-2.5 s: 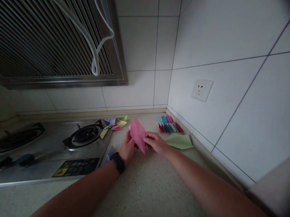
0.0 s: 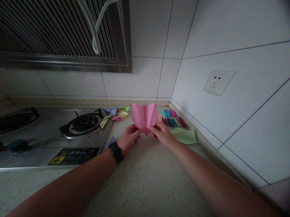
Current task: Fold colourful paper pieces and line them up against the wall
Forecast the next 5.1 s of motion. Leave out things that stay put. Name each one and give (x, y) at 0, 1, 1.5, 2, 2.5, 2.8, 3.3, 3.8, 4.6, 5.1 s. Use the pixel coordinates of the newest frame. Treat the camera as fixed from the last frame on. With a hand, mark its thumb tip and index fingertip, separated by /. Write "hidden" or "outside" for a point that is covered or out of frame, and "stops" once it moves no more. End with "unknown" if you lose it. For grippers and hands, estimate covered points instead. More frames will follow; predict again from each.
large pink folded paper: (145, 118) (145, 116) (145, 115) (145, 114) (145, 115) (152, 114) (146, 116) (144, 115) (151, 123) (157, 119)
left hand: (144, 129)/(143, 130) (142, 128)/(140, 130) (142, 127)/(139, 130) (142, 127)/(140, 130) (141, 128)/(139, 129) (146, 133)/(141, 127) (146, 133)/(145, 131) (142, 130)/(142, 131) (139, 127)/(139, 132) (136, 125)/(140, 128)
right hand: (150, 127)/(150, 129) (150, 127)/(151, 130) (151, 126)/(151, 128) (151, 126)/(152, 128) (151, 126)/(152, 129) (151, 126)/(151, 127) (148, 130)/(146, 129) (158, 122)/(156, 122) (161, 121)/(160, 115) (167, 117)/(165, 117)

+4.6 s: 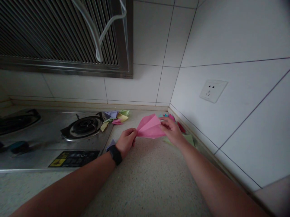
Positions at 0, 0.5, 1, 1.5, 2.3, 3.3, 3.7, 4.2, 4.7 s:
large pink folded paper: (150, 127) (156, 124) (180, 113) (189, 113) (198, 114) (206, 119) (183, 122) (172, 121) (177, 134)
left hand: (139, 131)/(139, 136) (136, 129)/(140, 132) (139, 132)/(143, 137) stops
right hand: (160, 126)/(159, 119) (166, 122)/(164, 121) (179, 119)/(181, 119) (186, 117)/(187, 117) (195, 116)/(197, 116) (202, 115)/(202, 118) (191, 117)/(191, 118) (183, 120)/(182, 118) (183, 127)/(181, 128)

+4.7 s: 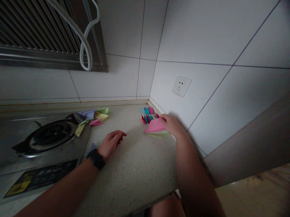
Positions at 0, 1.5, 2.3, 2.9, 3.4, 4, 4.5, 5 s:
large pink folded paper: (155, 126) (152, 132) (149, 134) (162, 144) stops
small purple folded paper: (92, 148) (92, 148) (92, 148) (92, 148) (92, 148) (92, 150) (112, 144) (120, 143)
left hand: (123, 132)/(126, 136) (124, 133)/(128, 138) (128, 141)/(131, 144) (133, 155)/(132, 153) (96, 139)/(85, 146) (103, 145)/(99, 144) (114, 135)/(111, 140) (119, 134)/(118, 140)
right hand: (160, 119)/(159, 120) (154, 130)/(151, 131) (154, 129)/(150, 127) (144, 130)/(141, 132) (144, 130)/(142, 132) (142, 131)/(139, 134) (136, 137)/(133, 138) (128, 143)/(130, 145)

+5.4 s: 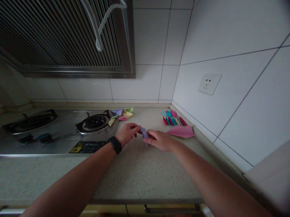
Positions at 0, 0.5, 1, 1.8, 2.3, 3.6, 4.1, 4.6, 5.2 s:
small purple folded paper: (145, 134) (149, 131) (147, 132) (147, 134) (147, 133) (148, 134) (150, 131) (149, 134) (151, 131)
left hand: (142, 126)/(141, 131) (143, 129)/(142, 132) (146, 136)/(147, 129) (146, 133)/(146, 134) (146, 132)/(146, 132) (146, 135)/(147, 134) (146, 135)/(148, 134) (144, 136)/(146, 136) (146, 134)/(148, 134)
right hand: (145, 141)/(148, 140) (151, 136)/(151, 136) (151, 136)/(153, 142) (149, 134)/(148, 134) (148, 133)/(147, 133) (147, 136)/(149, 138) (147, 135)/(149, 137) (146, 137)/(149, 139) (147, 134)/(149, 135)

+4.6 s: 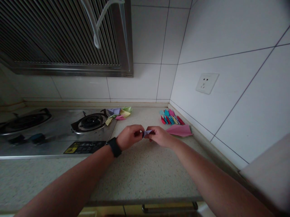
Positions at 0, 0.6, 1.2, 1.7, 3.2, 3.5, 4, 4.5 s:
small purple folded paper: (147, 133) (149, 130) (151, 130) (150, 130) (149, 129) (149, 129) (152, 128) (148, 126)
right hand: (144, 136)/(147, 138) (145, 133)/(147, 134) (146, 133)/(148, 134) (149, 133)/(150, 133) (148, 130)/(148, 131) (149, 129)/(149, 130) (152, 128)/(152, 129) (149, 126)/(150, 130)

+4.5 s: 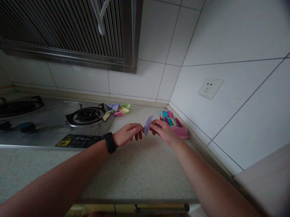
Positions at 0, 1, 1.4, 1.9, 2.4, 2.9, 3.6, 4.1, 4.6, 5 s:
small purple folded paper: (148, 125) (140, 128) (142, 126) (141, 125) (156, 117) (158, 121) stops
left hand: (143, 128)/(145, 136) (139, 120)/(138, 121) (139, 120)/(138, 121) (137, 118)/(137, 119) (136, 122)/(137, 121) (139, 130)/(140, 135) (140, 134)/(139, 138) (139, 135)/(139, 138) (138, 133)/(136, 137) (139, 134)/(136, 136)
right hand: (150, 125)/(150, 129) (146, 134)/(147, 135) (149, 131)/(149, 132) (151, 131)/(149, 131) (161, 130)/(156, 123) (161, 130)/(160, 127) (159, 128)/(160, 126) (159, 127)/(158, 123) (142, 140)/(139, 138) (143, 138)/(140, 140)

